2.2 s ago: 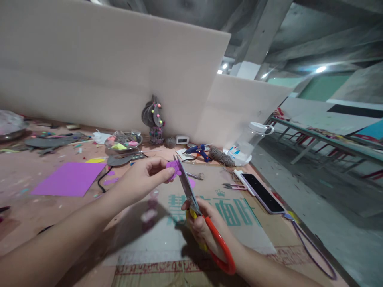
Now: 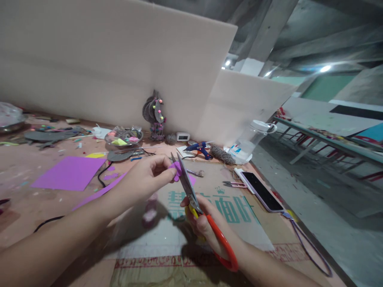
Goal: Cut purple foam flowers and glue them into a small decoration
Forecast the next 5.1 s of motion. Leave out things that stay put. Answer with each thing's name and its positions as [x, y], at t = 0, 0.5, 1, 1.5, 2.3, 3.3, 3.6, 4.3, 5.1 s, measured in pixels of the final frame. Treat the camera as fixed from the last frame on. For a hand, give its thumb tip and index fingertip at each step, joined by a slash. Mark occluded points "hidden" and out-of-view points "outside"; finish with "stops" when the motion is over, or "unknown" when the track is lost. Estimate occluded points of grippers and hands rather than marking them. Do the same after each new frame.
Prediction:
left hand: [177, 170]/[170, 176] [176, 171]/[170, 180] [174, 172]/[170, 179] [177, 170]/[174, 183] [181, 172]/[179, 185] [179, 170]/[179, 182] [177, 168]/[174, 180] [175, 173]/[170, 181] [175, 173]/[173, 181]

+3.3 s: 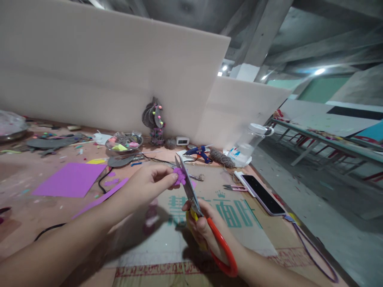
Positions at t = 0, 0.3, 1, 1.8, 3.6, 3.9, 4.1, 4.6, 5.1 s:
left hand: [178, 175]/[178, 187] [176, 173]/[174, 185] [174, 178]/[169, 186] [174, 177]/[172, 186] [178, 180]/[175, 185] [178, 180]/[176, 184] [177, 180]/[176, 185] [178, 176]/[177, 183] [178, 172]/[172, 180]

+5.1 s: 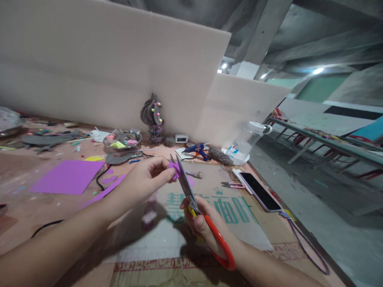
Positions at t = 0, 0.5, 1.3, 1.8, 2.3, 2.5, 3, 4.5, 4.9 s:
left hand: [177, 169]/[171, 177] [176, 168]/[169, 177] [174, 167]/[166, 177] [174, 166]/[167, 177] [179, 175]/[174, 186] [181, 178]/[177, 188] [180, 175]/[177, 188] [176, 169]/[176, 178] [176, 169]/[176, 178]

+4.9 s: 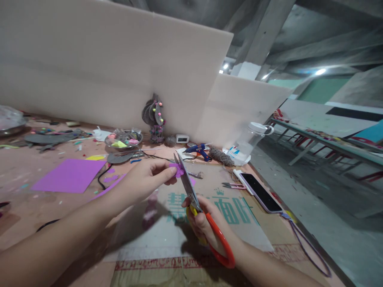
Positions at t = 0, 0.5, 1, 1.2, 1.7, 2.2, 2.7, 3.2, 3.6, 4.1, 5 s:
purple foam flower: [175, 170] [174, 168] [174, 164] [174, 164] [171, 164] [170, 164] [176, 173] [177, 173] [180, 170] stops
left hand: [177, 169]/[177, 178] [175, 166]/[173, 178] [176, 167]/[172, 176] [177, 167]/[172, 177] [174, 164]/[170, 173] [173, 163]/[169, 171] [177, 173]/[173, 182] [178, 174]/[174, 183] [176, 171]/[174, 180] [177, 170]/[173, 178] [177, 168]/[171, 178]

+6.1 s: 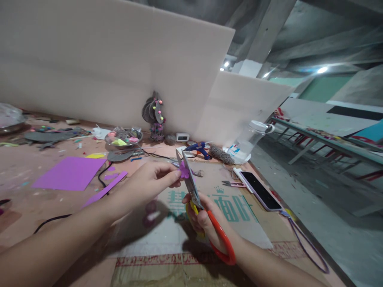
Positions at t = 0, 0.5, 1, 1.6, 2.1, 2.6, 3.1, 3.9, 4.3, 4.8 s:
red and yellow handled scissors: [197, 204] [198, 204] [197, 204] [197, 204] [196, 205] [195, 204] [196, 200] [206, 175] stops
purple foam flower: [184, 171] [184, 171] [182, 171] [177, 170] [175, 169] [172, 168] [167, 169] [158, 193] stops
left hand: [182, 172]/[180, 184] [183, 173]/[182, 186] [180, 171]/[180, 183] [175, 167]/[172, 178] [172, 165]/[166, 177] [171, 162]/[167, 174] [168, 162]/[164, 173] [171, 174]/[173, 174] [202, 202]/[209, 191] [193, 183]/[194, 178]
right hand: [201, 214]/[185, 204] [201, 212]/[185, 205] [200, 212]/[185, 206] [199, 213]/[184, 206] [198, 213]/[184, 207] [196, 213]/[183, 207] [195, 207]/[185, 203] [206, 178]/[213, 170] stops

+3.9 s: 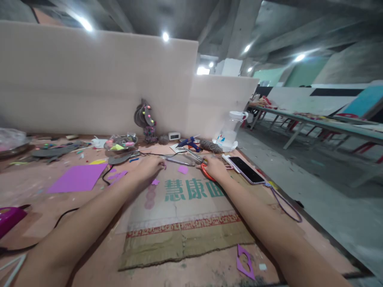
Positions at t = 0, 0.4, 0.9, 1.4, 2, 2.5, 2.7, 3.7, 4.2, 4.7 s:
purple foam flower: [156, 183] [156, 183] [156, 183] [156, 183] [156, 183] hidden hidden hidden [172, 177] [172, 177]
small purple foam square: [183, 170] [183, 170] [183, 170] [183, 170] [183, 170] [183, 170] [183, 170] [176, 174] [176, 179] [176, 179]
oblong purple foam scrap with cutout: [245, 261] [245, 261] [245, 261] [245, 261] [244, 243] hidden hidden hidden hidden hidden
left hand: [165, 166]/[167, 166] [189, 178]/[195, 171] [187, 172]/[187, 168] [223, 233]/[228, 211] [242, 242]/[240, 245] [190, 178]/[195, 178] [179, 174]/[182, 169] [180, 180]/[177, 175] [173, 179]/[178, 177] [174, 180]/[177, 177]

